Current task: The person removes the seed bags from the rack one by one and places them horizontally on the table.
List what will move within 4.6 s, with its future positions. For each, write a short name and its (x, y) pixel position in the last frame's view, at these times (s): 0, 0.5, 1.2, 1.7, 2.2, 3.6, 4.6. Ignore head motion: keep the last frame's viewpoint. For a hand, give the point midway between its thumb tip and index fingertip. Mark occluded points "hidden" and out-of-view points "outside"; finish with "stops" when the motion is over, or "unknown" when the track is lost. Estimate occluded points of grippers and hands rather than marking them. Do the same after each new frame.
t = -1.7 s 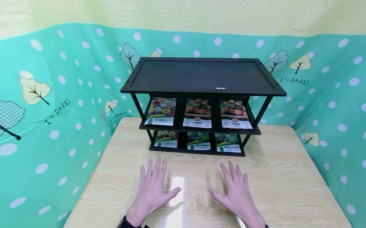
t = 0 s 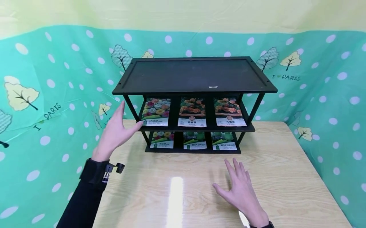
left hand: (130, 111) (135, 104) (139, 117) (138, 123) (138, 125) stops
right hand: (221, 174) (222, 174) (223, 174) (221, 176) (219, 179) (235, 176) (252, 134)

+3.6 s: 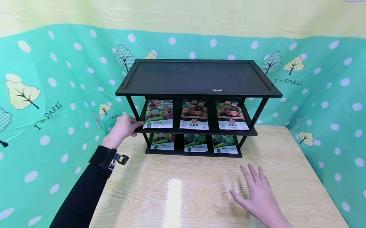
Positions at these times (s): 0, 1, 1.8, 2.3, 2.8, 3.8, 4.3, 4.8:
orange marigold seed bag: (231, 115) (231, 115) (231, 115) (231, 115) (231, 115) (231, 114) (232, 112) (239, 113)
right hand: (237, 180) (256, 138) (249, 123) (246, 131) (242, 130) (250, 126) (250, 125) (257, 119)

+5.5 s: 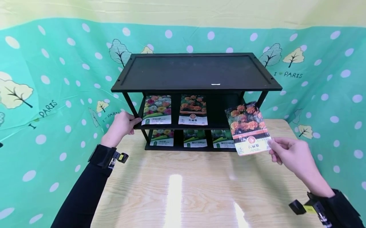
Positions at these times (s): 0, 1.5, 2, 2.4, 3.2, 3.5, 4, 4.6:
orange marigold seed bag: (249, 129) (261, 173) stops
right hand: (272, 141) (283, 186) (284, 191) (285, 189) (288, 189) (289, 183) (286, 176) (283, 168)

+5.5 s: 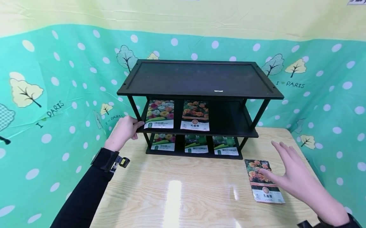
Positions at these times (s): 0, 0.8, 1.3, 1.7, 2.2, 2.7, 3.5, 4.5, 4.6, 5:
right hand: (268, 156) (253, 139) (240, 136) (229, 133) (227, 129) (218, 125) (209, 127) (207, 128) (207, 128) (211, 128)

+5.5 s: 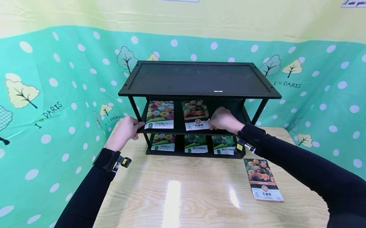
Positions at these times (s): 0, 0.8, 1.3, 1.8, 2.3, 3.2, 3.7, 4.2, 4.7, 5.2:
orange marigold seed bag: (196, 115) (208, 118) (227, 120) (234, 134) (228, 150) (229, 168) (233, 170) (236, 172) (238, 176) (238, 177)
right hand: (212, 126) (227, 126) (248, 133) (256, 150) (251, 168) (249, 186) (252, 188) (253, 191) (255, 196) (257, 196)

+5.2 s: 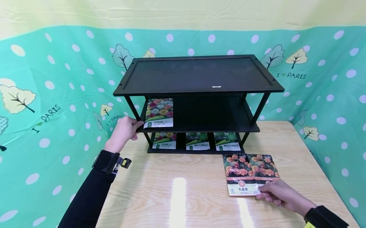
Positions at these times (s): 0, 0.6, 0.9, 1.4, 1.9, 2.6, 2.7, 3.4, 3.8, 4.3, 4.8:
right hand: (261, 193) (264, 191) (259, 179) (239, 155) (218, 137) (187, 123) (184, 123) (174, 124) (175, 127) (173, 125) (169, 123)

